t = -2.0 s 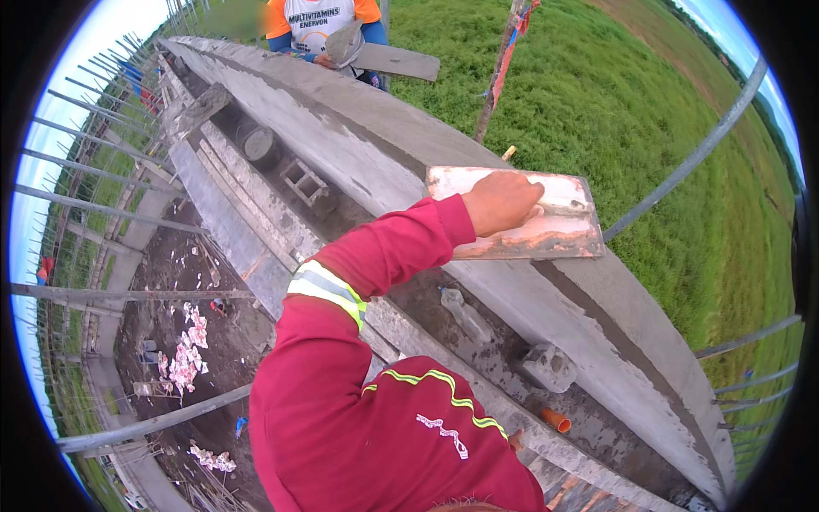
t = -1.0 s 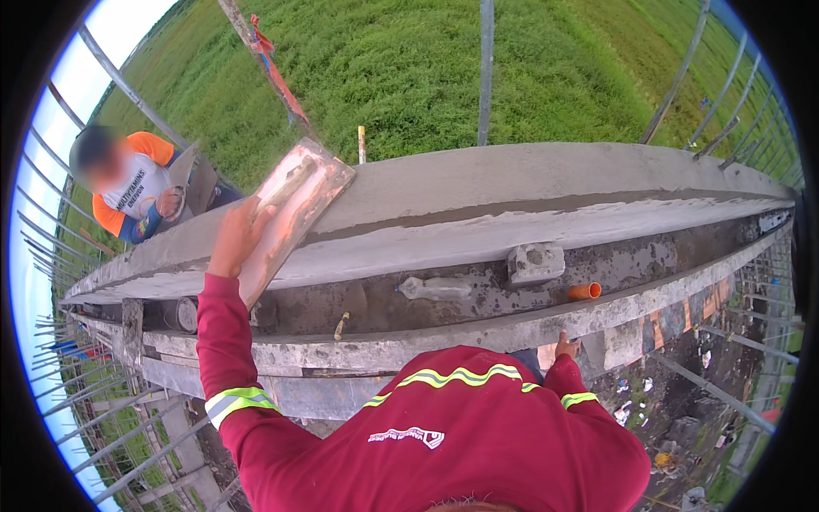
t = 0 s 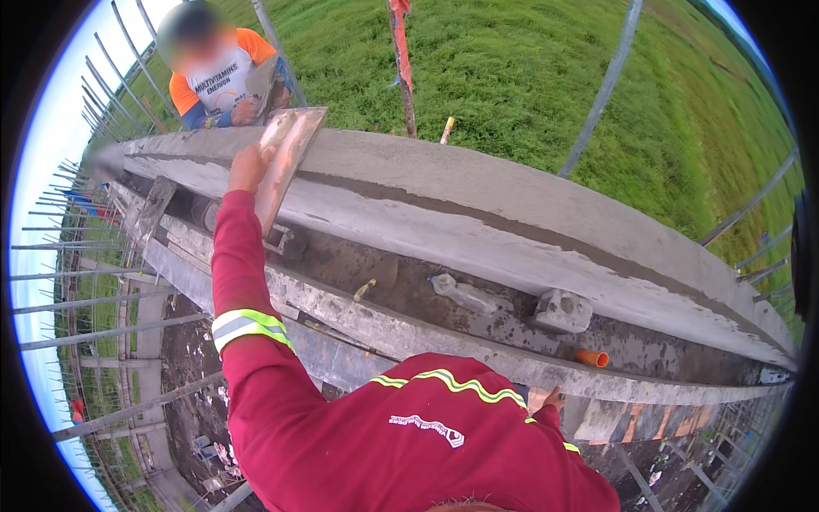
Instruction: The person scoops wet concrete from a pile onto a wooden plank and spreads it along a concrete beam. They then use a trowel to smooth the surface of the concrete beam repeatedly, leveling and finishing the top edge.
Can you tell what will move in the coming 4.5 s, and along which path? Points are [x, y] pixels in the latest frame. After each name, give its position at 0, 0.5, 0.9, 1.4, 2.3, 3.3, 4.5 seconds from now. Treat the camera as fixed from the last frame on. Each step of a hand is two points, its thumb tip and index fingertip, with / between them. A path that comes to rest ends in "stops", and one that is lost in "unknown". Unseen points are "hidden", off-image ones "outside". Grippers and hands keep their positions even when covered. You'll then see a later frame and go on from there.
wooden plastering float with handle: [283, 160] [426, 171] [658, 244] [652, 245] [275, 161] [365, 156] [282, 156]
left hand: [274, 148]/[263, 152] [418, 154]/[407, 145] [672, 237]/[660, 219] [672, 249]/[662, 235] [264, 150]/[255, 155] [370, 135]/[354, 137] [274, 143]/[265, 146]
right hand: [559, 382]/[566, 401] [551, 385]/[557, 403] [541, 401]/[539, 417] [543, 396]/[544, 407] [556, 389]/[555, 406] [558, 378]/[563, 394] [558, 360]/[561, 368]

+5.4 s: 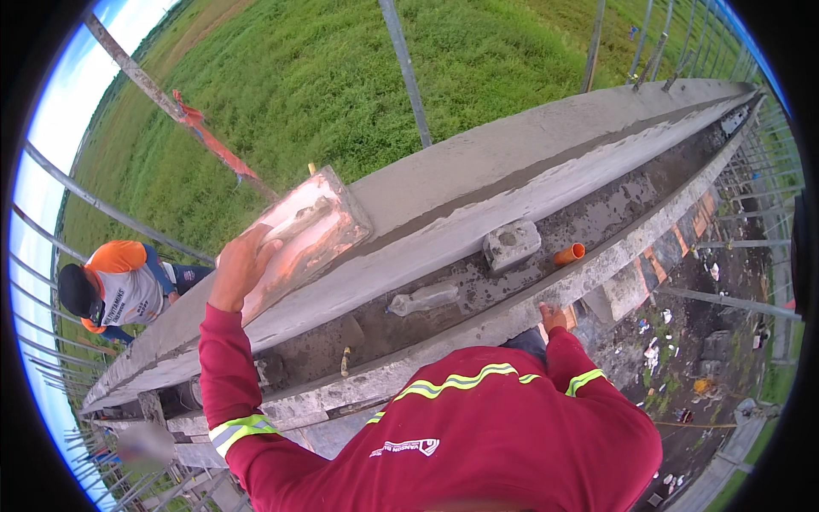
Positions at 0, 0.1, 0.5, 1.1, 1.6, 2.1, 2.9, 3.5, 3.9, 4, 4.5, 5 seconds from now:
wooden plastering float with handle: [297, 239] [340, 214] [516, 133] [528, 131] [578, 116] [580, 113] [566, 122] [560, 123] [646, 130] [642, 129] [578, 136] [584, 116]
left hand: [277, 243]/[270, 230] [323, 215]/[314, 202] [518, 118]/[504, 106] [534, 110]/[518, 100] [596, 97]/[578, 85] [592, 97]/[576, 86] [576, 105]/[557, 95] [572, 108]/[550, 96] [658, 114]/[640, 102] [656, 114]/[638, 103] [589, 120]/[570, 109] [601, 101]/[581, 90]
right hand: [540, 303]/[545, 306] [541, 304]/[544, 307] [550, 308]/[552, 310] [560, 291]/[582, 296] [551, 286]/[582, 291] [547, 292]/[581, 292] [549, 294]/[584, 292] stops

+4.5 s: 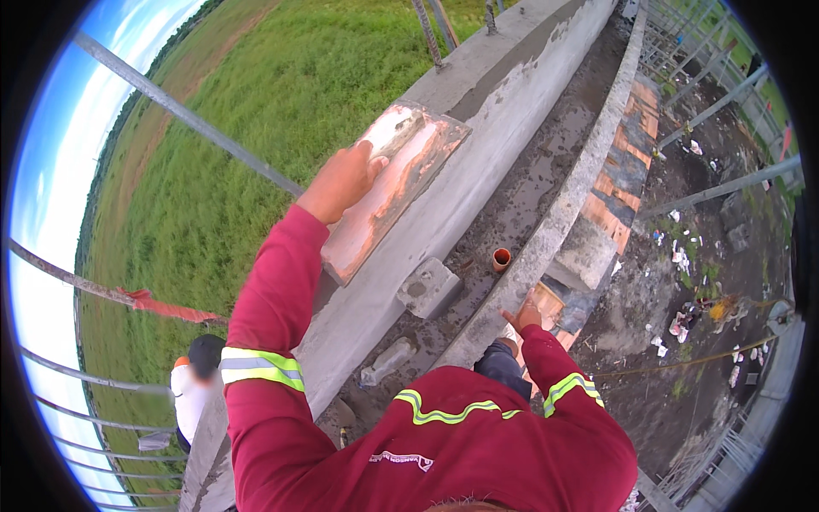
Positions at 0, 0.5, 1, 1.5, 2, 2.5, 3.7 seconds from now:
wooden plastering float with handle: [385, 183] [396, 145] [355, 176] [481, 99] [394, 173] [309, 280] [234, 366]
left hand: [384, 160]/[365, 159] [402, 118]/[382, 117] [353, 149]/[337, 145] [485, 73]/[464, 77] [398, 147]/[380, 146] [301, 264]/[289, 255] [232, 379]/[220, 362]
right hand: [500, 313]/[537, 287] [501, 313]/[537, 287] [500, 315]/[536, 288] [499, 315]/[535, 290] [504, 315]/[538, 288] [530, 165]/[546, 144] [470, 321]/[471, 317]

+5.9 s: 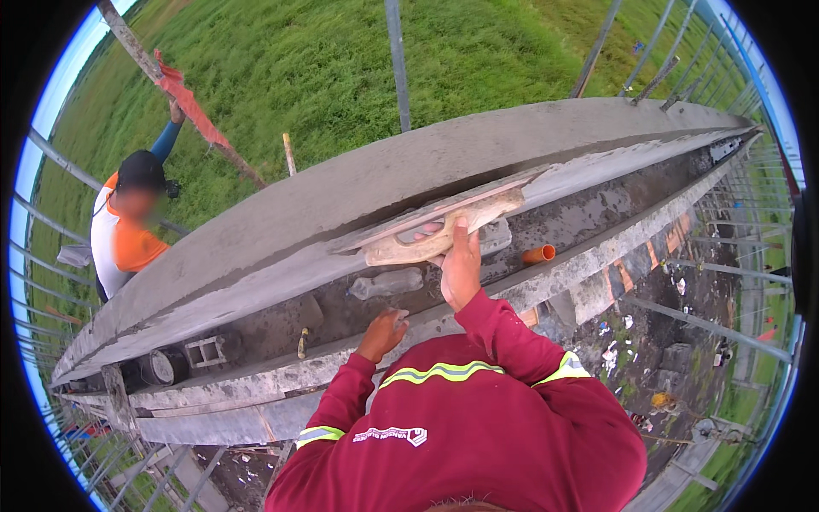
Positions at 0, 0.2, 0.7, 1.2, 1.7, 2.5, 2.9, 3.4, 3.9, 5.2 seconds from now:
wooden plastering float with handle: [445, 218] [417, 223] [551, 200] [560, 67] [428, 130] [572, 127] [391, 170] [178, 289] [225, 261] [286, 284]
left hand: [404, 324]/[404, 312] [398, 307]/[396, 291] [519, 261]/[538, 214] [567, 55]/[559, 66] [433, 121]/[430, 129] [587, 116]/[576, 111] [403, 150]/[385, 148] [162, 284]/[157, 287] [208, 246]/[199, 246] [284, 308]/[295, 286]
right hand: [463, 224]/[448, 217] [434, 231]/[428, 227] [564, 293]/[555, 259] [549, 291]/[547, 289] [538, 295]/[536, 295] [511, 269]/[507, 268] [486, 278]/[485, 278] [460, 302]/[464, 293] [452, 325]/[458, 301] [455, 337]/[465, 300]

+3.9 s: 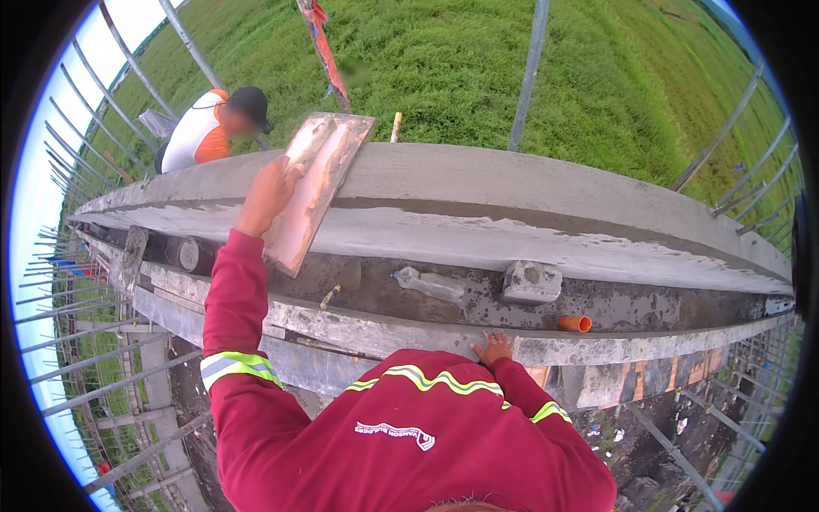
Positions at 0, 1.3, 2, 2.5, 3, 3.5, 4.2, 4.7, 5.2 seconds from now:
wooden plastering float with handle: [307, 187] [349, 233] [443, 218] [367, 248] [278, 214] [236, 206] [216, 206] [208, 233] [219, 204]
left hand: [300, 166]/[291, 163] [336, 253]/[357, 237] [436, 249]/[466, 232] [361, 269]/[378, 252] [273, 232]/[285, 217] [234, 225]/[239, 210] [213, 222]/[220, 209] [206, 246]/[209, 232] [215, 220]/[217, 207]
right hand: [469, 348]/[486, 330] [467, 360]/[492, 333] [462, 358]/[487, 330] [470, 357]/[495, 328] [408, 346]/[427, 313] [384, 349]/[406, 316] [388, 348]/[414, 318] [382, 348]/[411, 321] [364, 339]/[394, 320]

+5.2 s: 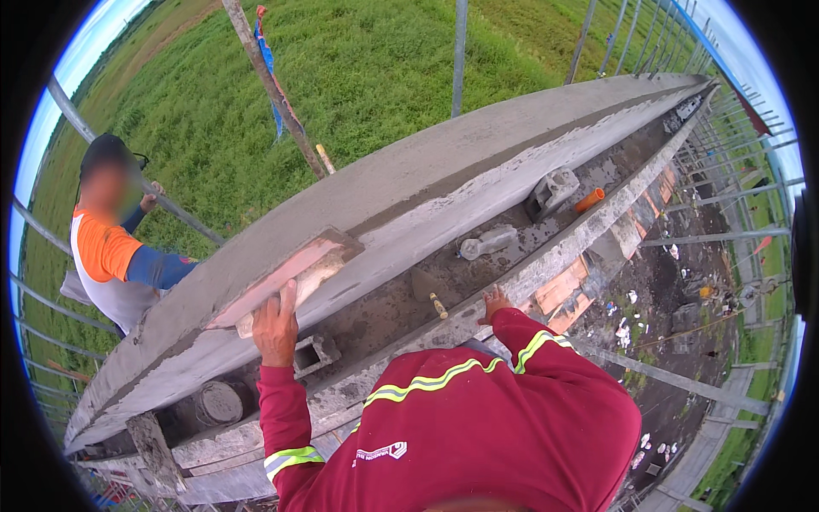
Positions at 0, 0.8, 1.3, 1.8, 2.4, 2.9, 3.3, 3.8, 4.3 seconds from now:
wooden plastering float with handle: [285, 280] [532, 194] [452, 172] [239, 297] [407, 192] [343, 150] [248, 203] [359, 165] [528, 87]
left hand: [285, 306]/[292, 280] [536, 222]/[543, 196] [462, 148]/[446, 146] [216, 288]/[204, 290] [405, 169]/[387, 165] [339, 126]/[319, 146] [244, 186]/[237, 209] [358, 151]/[354, 165] [535, 77]/[527, 87]
right hand: [476, 326]/[484, 291] [483, 306]/[499, 279] [489, 307]/[501, 278] [491, 309]/[502, 278] [490, 309]/[501, 279] [493, 309]/[505, 276] [499, 311]/[510, 279] [497, 307]/[514, 279] [509, 274]/[527, 259]

